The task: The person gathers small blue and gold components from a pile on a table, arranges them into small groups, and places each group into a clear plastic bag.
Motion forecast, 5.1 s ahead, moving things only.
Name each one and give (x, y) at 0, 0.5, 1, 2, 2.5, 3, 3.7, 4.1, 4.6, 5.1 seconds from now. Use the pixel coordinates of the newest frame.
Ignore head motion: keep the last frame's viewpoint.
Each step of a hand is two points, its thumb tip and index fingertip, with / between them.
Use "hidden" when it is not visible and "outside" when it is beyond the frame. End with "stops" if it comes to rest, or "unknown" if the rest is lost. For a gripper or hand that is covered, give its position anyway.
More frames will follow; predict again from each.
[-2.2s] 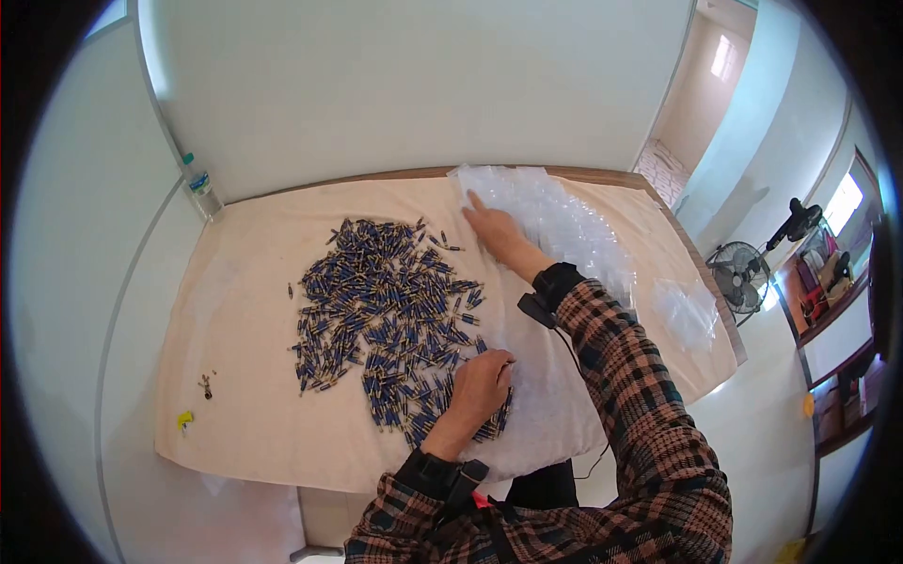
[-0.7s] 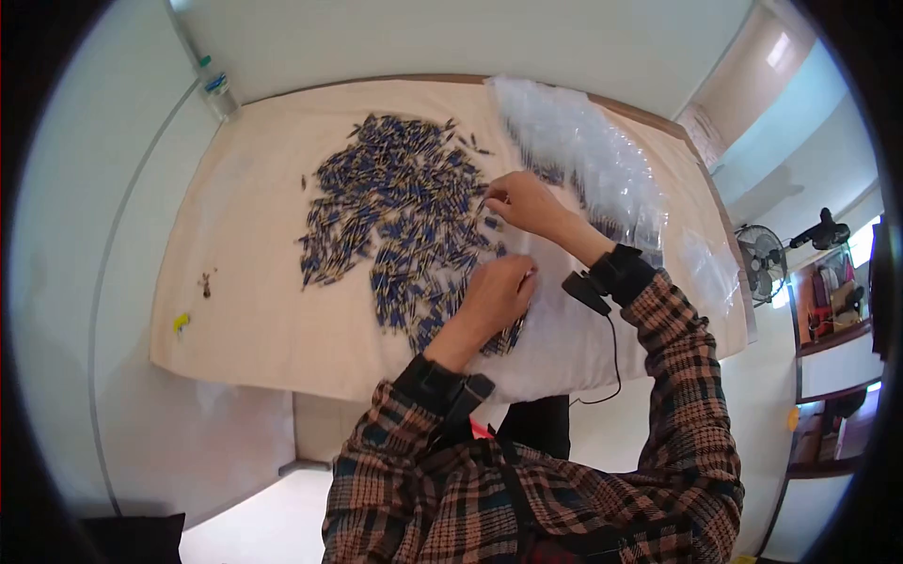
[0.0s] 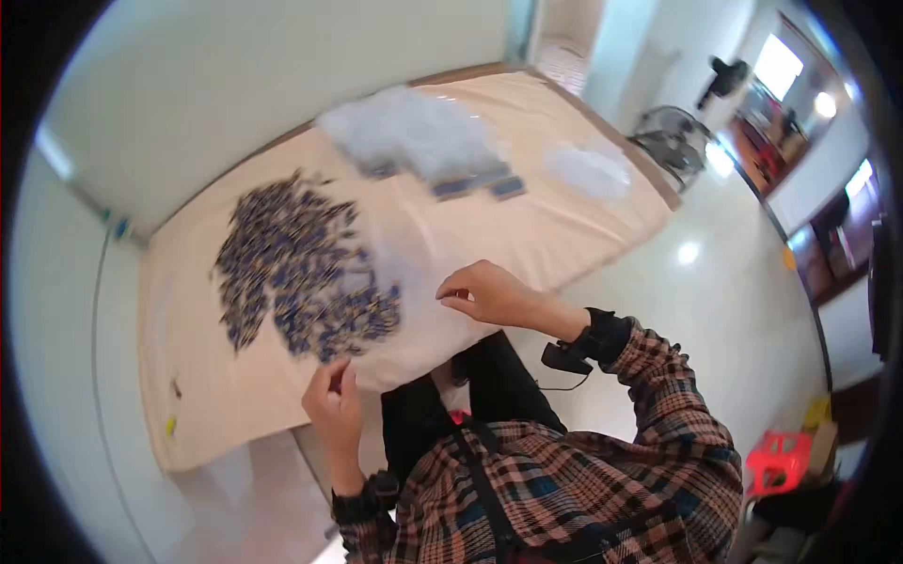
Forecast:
clear plastic bag: hidden hidden (586, 171) (542, 244) (414, 399) (380, 374) (392, 340) (366, 330) (365, 328) (374, 320)
left hand: (348, 368)/(346, 362) (410, 386)/(408, 396) (425, 381)/(422, 397) (436, 400)/(428, 397) (380, 397)/(384, 401) (349, 380)/(356, 377) (371, 358)/(373, 362) (368, 328)/(370, 336) (370, 337)/(372, 338) (375, 337)/(374, 336)
right hand: (457, 293)/(451, 286) (585, 240)/(582, 231) (582, 198)/(591, 189) (580, 253)/(555, 262) (443, 361)/(426, 373) (408, 358)/(403, 362) (404, 313)/(411, 307) (380, 356)/(376, 327) (385, 349)/(382, 342) (392, 334)/(393, 337)

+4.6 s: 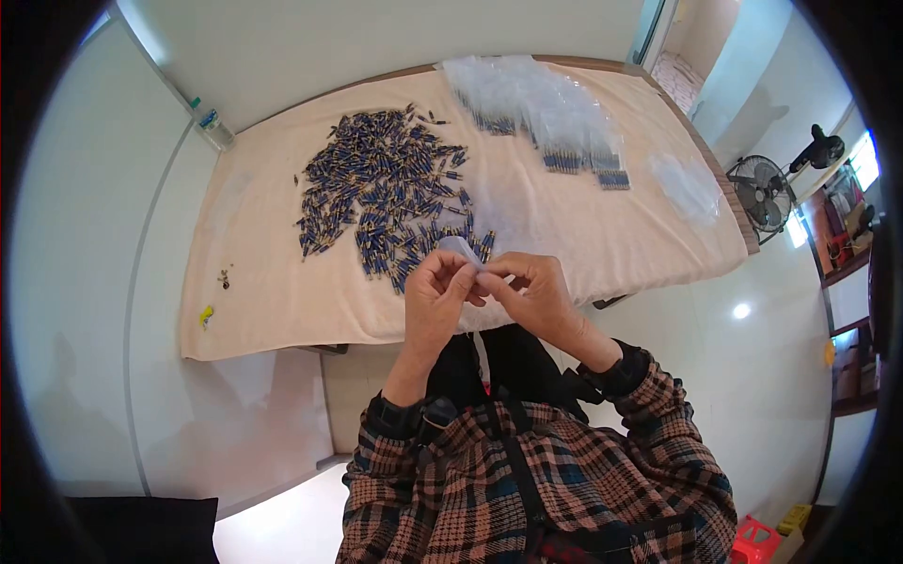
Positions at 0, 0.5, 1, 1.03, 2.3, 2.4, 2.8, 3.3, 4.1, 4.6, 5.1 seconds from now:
clear plastic bag: (467, 258) (475, 254) (494, 233) (494, 233) (512, 248) (507, 251) (501, 250) (510, 255) (516, 241) (521, 236) (525, 244)
left hand: (470, 267)/(470, 270) (474, 269)/(472, 269) (488, 262)/(483, 260) (486, 263)/(483, 262) (510, 288)/(507, 289) (500, 286)/(498, 287) (485, 269)/(475, 273) (498, 279)/(490, 283) (504, 257)/(493, 263) (526, 260)/(513, 270) (544, 275)/(533, 282)
right hand: (482, 283)/(479, 276) (489, 272)/(488, 277) (486, 277)/(504, 280) (486, 276)/(504, 279) (526, 248)/(541, 247) (520, 260)/(534, 254) (538, 262)/(552, 219) (542, 256)/(557, 215) (544, 303)/(532, 284) (533, 303)/(531, 262) (530, 299)/(527, 272)

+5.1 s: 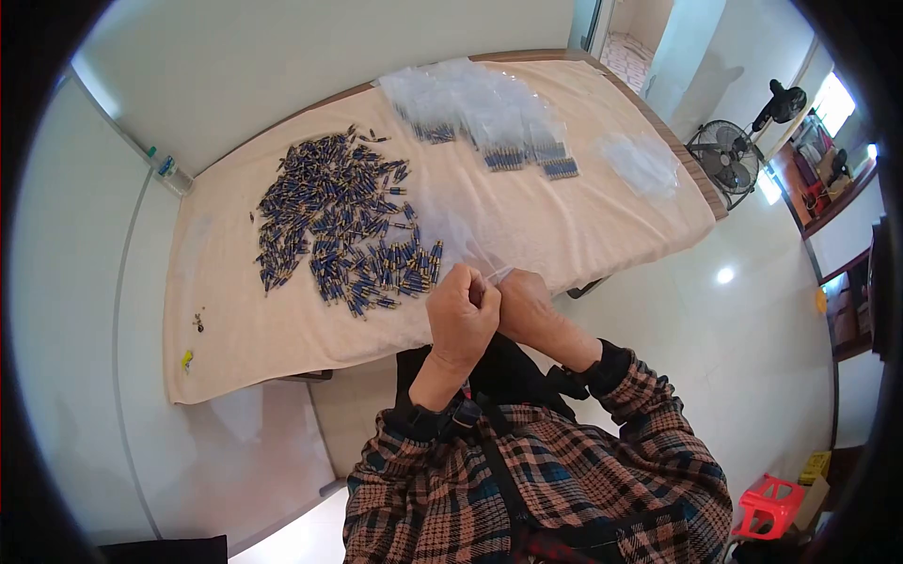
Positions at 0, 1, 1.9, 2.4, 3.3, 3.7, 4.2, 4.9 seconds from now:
left hand: (487, 278)/(476, 288) (455, 256)/(460, 263) (420, 294)/(419, 282) (437, 269)/(430, 251) (329, 264)/(308, 253) (344, 261)/(314, 250) (341, 266)/(321, 247) (368, 268)/(371, 246)
right hand: (484, 303)/(477, 277) (527, 245)/(497, 236) (521, 227)/(517, 233) (521, 234)/(524, 243) (517, 244)/(533, 252) (516, 231)/(529, 222) (376, 258)/(352, 231) (402, 262)/(383, 249)

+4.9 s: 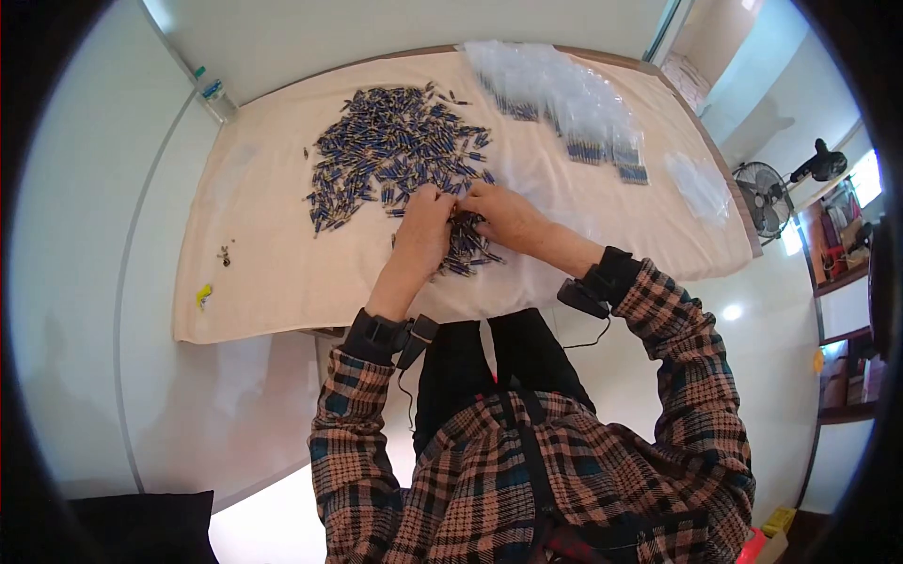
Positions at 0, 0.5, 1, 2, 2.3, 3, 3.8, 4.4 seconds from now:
left hand: (444, 226)/(454, 205) (443, 234)/(461, 209) (418, 238)/(434, 220) (430, 237)/(428, 216) (440, 245)/(443, 220) (439, 218)/(448, 200) (456, 247)/(459, 228) (448, 239)/(450, 222)
right hand: (480, 228)/(463, 210) (474, 257)/(463, 220) (466, 230)/(461, 219) (484, 256)/(475, 238) (462, 250)/(450, 233) (464, 220)/(454, 208) (486, 251)/(482, 223) (483, 219)/(481, 215)

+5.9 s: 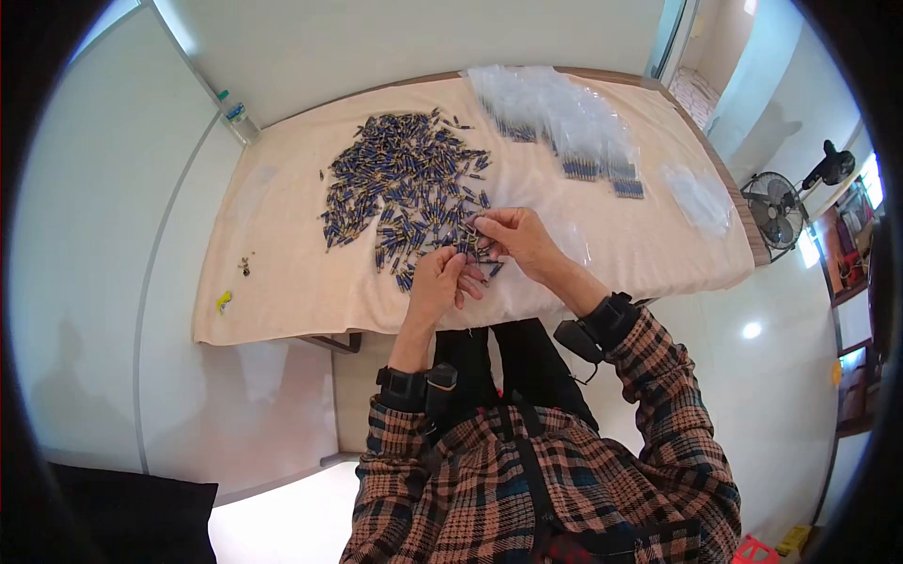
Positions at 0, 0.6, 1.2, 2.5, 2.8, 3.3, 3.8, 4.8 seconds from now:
small group of blue and gold components: (463, 250) (482, 251) (508, 260) (577, 306) (614, 243) (604, 240) (584, 252) (581, 264)
left hand: (461, 251)/(472, 263) (478, 255)/(486, 263) (505, 268)/(512, 276) (566, 311)/(567, 316) (541, 267)/(535, 253) (544, 272)/(540, 259) (544, 268)/(539, 257) (542, 264)/(537, 257)
right hand: (476, 228)/(470, 228) (490, 243)/(483, 238) (518, 262)/(509, 246) (585, 306)/(579, 301) (620, 244)/(616, 241) (609, 242)/(604, 239) (593, 251)/(591, 250) (593, 275)/(592, 262)

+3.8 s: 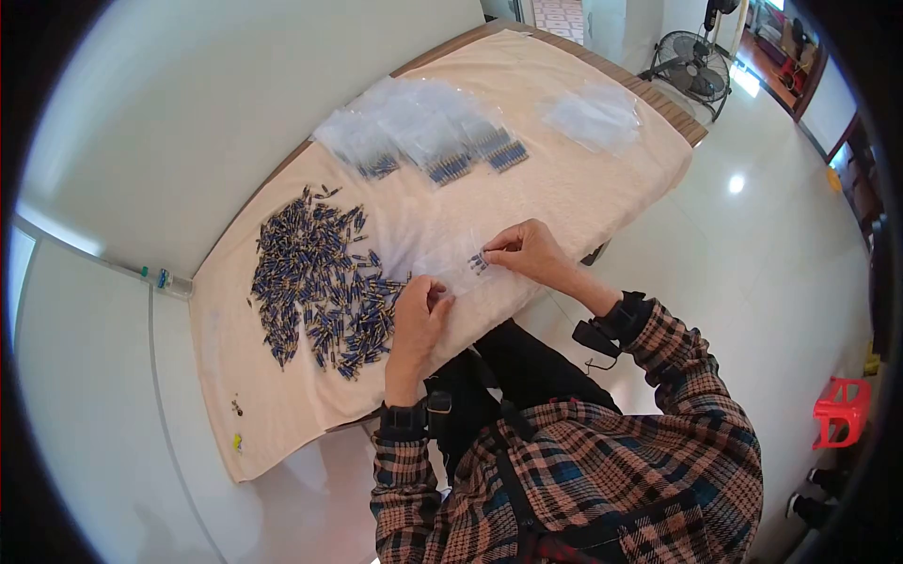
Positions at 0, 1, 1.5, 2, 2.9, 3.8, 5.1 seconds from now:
small group of blue and gold components: (478, 262) (481, 277) (477, 282) stops
left hand: (449, 299)/(438, 292) (445, 296)/(438, 293) (442, 297)/(438, 292) (458, 256)/(454, 243) (456, 251)/(449, 253) (349, 330)/(342, 319) (330, 327)/(335, 323)
right hand: (487, 256)/(488, 254) (500, 280)/(494, 265) (491, 283)/(492, 269) (489, 277)/(493, 267) (496, 277)/(493, 275) (369, 327)/(351, 301) (360, 323)/(354, 308)

